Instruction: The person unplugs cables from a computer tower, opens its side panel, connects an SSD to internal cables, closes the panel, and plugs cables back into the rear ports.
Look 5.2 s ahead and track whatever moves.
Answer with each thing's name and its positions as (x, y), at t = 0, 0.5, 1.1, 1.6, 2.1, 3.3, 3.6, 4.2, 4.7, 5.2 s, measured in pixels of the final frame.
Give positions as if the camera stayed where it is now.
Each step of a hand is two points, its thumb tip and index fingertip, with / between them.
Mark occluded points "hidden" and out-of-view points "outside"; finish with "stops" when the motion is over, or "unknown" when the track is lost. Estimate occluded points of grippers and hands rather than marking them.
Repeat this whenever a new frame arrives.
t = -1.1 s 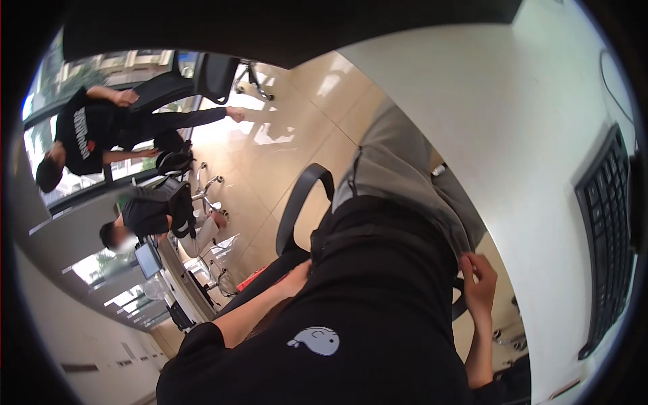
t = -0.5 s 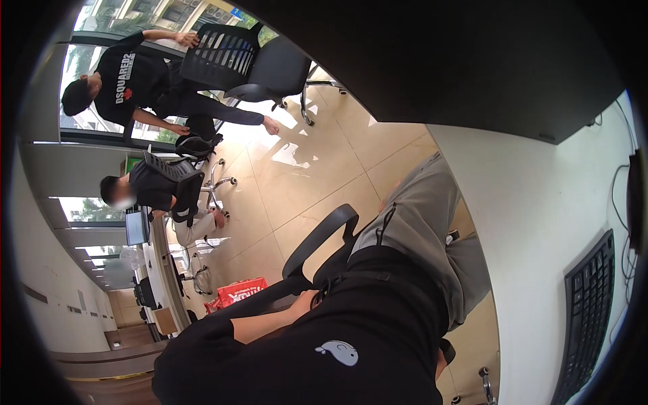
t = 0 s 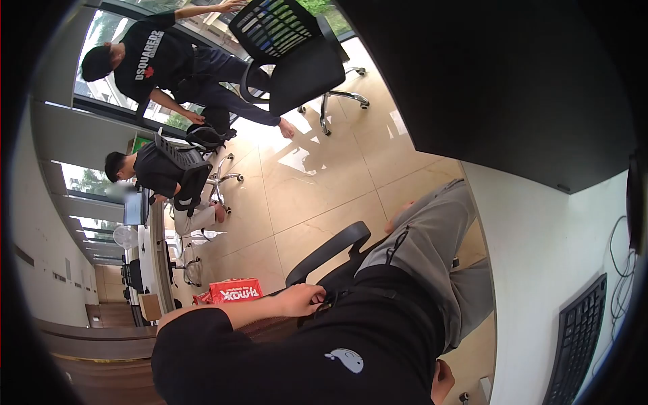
black computer tower: (506, 86) (506, 86) (506, 86) (499, 62) (509, 71) (495, 59) (500, 61) (508, 74) (503, 73) (503, 65)
black USB cable: hidden hidden hidden (622, 187) (601, 164) (621, 165) (622, 166) (623, 166) (623, 166) hidden
left hand: (320, 307)/(324, 295) (404, 206)/(410, 200) unknown
right hand: (439, 364)/(438, 362) (453, 396)/(458, 388) (587, 332)/(578, 335) (620, 284)/(619, 279) (600, 182)/(602, 176) (630, 185)/(623, 175) (630, 182)/(622, 170) (617, 165)/(617, 146) unknown

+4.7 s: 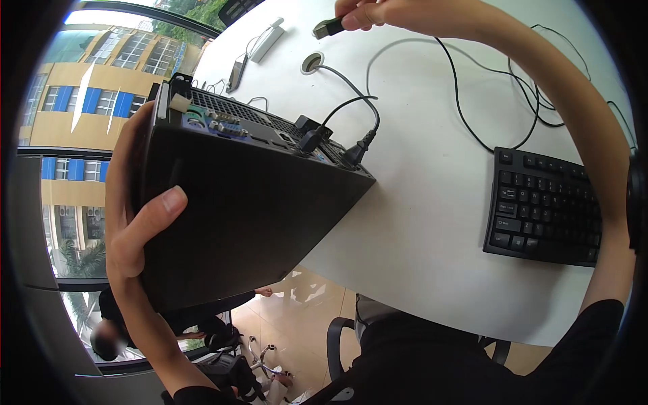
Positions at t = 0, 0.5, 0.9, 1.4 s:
black USB cable: (330, 27) (318, 137) (310, 133) (305, 142)
right hand: (351, 28)/(343, 27) (354, 124)/(352, 125) (342, 114)/(351, 122) (322, 127)/(329, 124)

